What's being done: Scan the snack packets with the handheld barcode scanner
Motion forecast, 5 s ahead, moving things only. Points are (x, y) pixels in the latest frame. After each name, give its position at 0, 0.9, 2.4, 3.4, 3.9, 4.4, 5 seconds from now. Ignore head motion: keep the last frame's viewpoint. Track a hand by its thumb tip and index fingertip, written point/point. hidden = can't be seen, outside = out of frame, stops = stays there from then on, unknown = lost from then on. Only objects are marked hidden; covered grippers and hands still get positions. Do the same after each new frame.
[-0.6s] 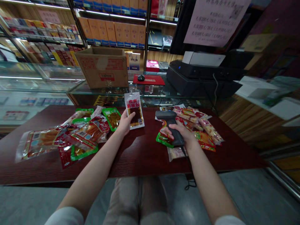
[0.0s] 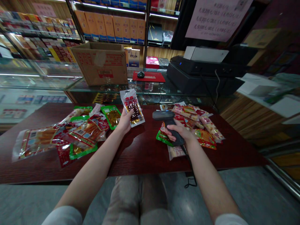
handheld barcode scanner: (169, 122) (188, 116) (191, 116) (180, 119) (180, 120) (177, 122) (179, 120)
white snack packet with red lettering: (132, 108) (110, 109) (112, 114) stops
small dark snack packet with red label: (162, 114) (162, 114) (150, 107) (137, 107) (138, 107) (139, 109) (137, 113)
left hand: (135, 108)/(133, 104) (119, 112)/(117, 102) (143, 105)/(139, 104) (136, 116)/(135, 104) (131, 108)/(133, 105) (131, 108)/(136, 105) (131, 108)/(132, 108)
right hand: (166, 127)/(165, 127) (186, 117)/(182, 117) (188, 117)/(185, 116) (179, 122)/(179, 123) (178, 124)/(177, 123) (176, 127)/(175, 127) (177, 125)/(177, 125)

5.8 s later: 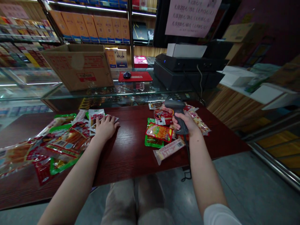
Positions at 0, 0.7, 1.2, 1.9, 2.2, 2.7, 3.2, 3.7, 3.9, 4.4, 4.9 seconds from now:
handheld barcode scanner: (178, 112) (185, 111) (172, 113) (160, 114) (158, 118) (158, 117) (163, 113) (180, 110) (182, 112) (182, 114) (177, 114)
small dark snack packet with red label: (112, 120) (101, 127) (101, 127) (101, 127) (101, 127) (101, 127) (101, 127) (101, 127) (101, 127) (101, 127) hidden
red-orange snack packet: (159, 132) (151, 125) (136, 111) (118, 118) (120, 119) (123, 122) (119, 115) (103, 124) (105, 123) stops
green-edged snack packet: (154, 139) (154, 139) (154, 139) (154, 139) (154, 139) (154, 139) (154, 139) (154, 139) (154, 139) (151, 127) (131, 111)
left hand: (119, 123)/(118, 118) (147, 127)/(145, 119) (130, 115)/(127, 111) (118, 113)/(126, 110) (123, 114)/(133, 113) (128, 119)/(134, 117) (112, 111)/(109, 111) (128, 119)/(124, 118) (153, 134)/(147, 126) (148, 133)/(148, 128) (127, 113)/(132, 113)
right hand: (174, 114)/(174, 114) (179, 112)/(181, 113) (169, 115)/(169, 115) (159, 119)/(154, 118) (156, 122)/(153, 122) (156, 123)/(153, 123) (160, 117)/(158, 116) (177, 113)/(178, 114) (179, 115)/(180, 115) (178, 117)/(177, 116) (175, 117)/(174, 118)

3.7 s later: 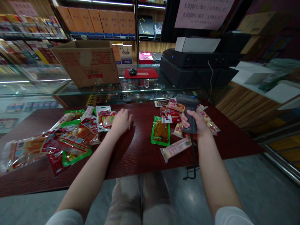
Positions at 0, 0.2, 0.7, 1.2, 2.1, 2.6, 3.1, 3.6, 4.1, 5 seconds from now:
handheld barcode scanner: (189, 108) (191, 110) (191, 112) (186, 112) (161, 116) (166, 114) (166, 119) (153, 105) (183, 112) (173, 119)
green-edged snack packet: (161, 131) (161, 131) (158, 125) (139, 108) (124, 102) (124, 102) (106, 104) (107, 120) stops
long pale snack bar: (176, 149) (176, 149) (176, 149) (176, 149) (176, 149) (176, 149) (167, 147) (151, 128) (152, 124) (138, 109)
left hand: (134, 116)/(131, 115) (160, 132)/(154, 123) (154, 131)/(154, 125) (133, 110)/(138, 110) (123, 104)/(127, 104) (123, 105)/(126, 106) (120, 111)/(114, 104) (143, 125)/(141, 121) (143, 129)/(142, 124) (132, 115)/(127, 109)
right hand: (186, 111)/(186, 113) (188, 113)/(188, 114) (186, 115)/(185, 114) (183, 115)/(182, 116) (158, 120)/(156, 120) (164, 119)/(160, 118) (163, 122)/(158, 119) (151, 104)/(148, 103) (180, 115)/(178, 115) (170, 123)/(169, 123)

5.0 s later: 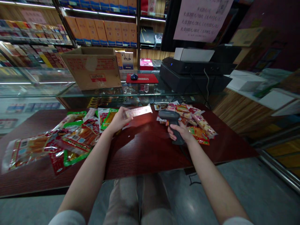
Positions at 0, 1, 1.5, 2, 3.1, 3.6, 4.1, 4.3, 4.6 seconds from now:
handheld barcode scanner: (172, 121) (184, 116) (204, 106) hidden (175, 114) (168, 114) (165, 123) stops
long pale snack bar: (139, 111) (120, 110) (102, 116) stops
red and clear snack packet: (167, 117) (167, 117) (167, 117) (166, 119) hidden (127, 114) (128, 114) (129, 115) (126, 115)
left hand: (133, 118)/(129, 112) (131, 123)/(126, 118) (142, 121)/(140, 113) (160, 125)/(162, 121) unknown
right hand: (170, 126)/(168, 125) (180, 119)/(180, 119) (198, 108)/(199, 109) unknown

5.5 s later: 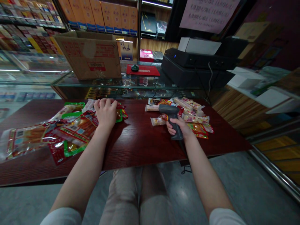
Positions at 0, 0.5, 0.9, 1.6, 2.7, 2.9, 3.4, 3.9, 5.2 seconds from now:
handheld barcode scanner: (172, 116) (172, 116) (172, 116) (179, 113) (190, 111) (183, 111) (168, 111) (167, 112) (179, 108)
red and clear snack packet: (118, 108) (111, 103) (117, 108) (105, 104) (109, 107) stops
long pale snack bar: (153, 108) (153, 108) (153, 108) (153, 108) (145, 104) (143, 103) (134, 104) (135, 105) (104, 103)
left hand: (115, 107)/(120, 104) (115, 106)/(114, 111) (129, 111)/(126, 103) (123, 113)/(118, 107) unknown
right hand: (169, 120)/(171, 121) (169, 119)/(170, 121) (169, 120)/(168, 120) (177, 116)/(172, 115) (187, 113)/(186, 115) (180, 113)/(178, 113) (165, 114)/(165, 115) (164, 117)/(164, 117) (177, 109)/(178, 114)

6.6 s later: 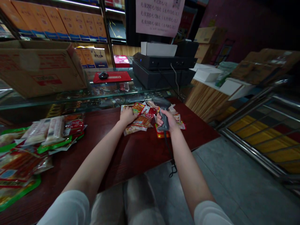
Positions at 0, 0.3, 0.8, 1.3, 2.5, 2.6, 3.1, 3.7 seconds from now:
handheld barcode scanner: (164, 110) (163, 110) (162, 110) (157, 109) (126, 121) (126, 121) (131, 117) (133, 116)
red-orange snack packet: (138, 109) (136, 110) (130, 112) (103, 116) (80, 119) (80, 120) (35, 115) (30, 126)
left hand: (136, 114)/(132, 111) (136, 116)/(132, 112) (126, 117)/(126, 115) (102, 120)/(100, 117) (77, 124)/(85, 121) (77, 124)/(85, 122) (58, 122)/(61, 116) (61, 123)/(54, 123)
right hand: (160, 110)/(159, 112) (160, 110)/(159, 112) (159, 111)/(158, 111) (153, 111)/(154, 113) (122, 127)/(124, 127) (122, 127)/(125, 127) (128, 122)/(125, 120) (129, 120)/(129, 119)

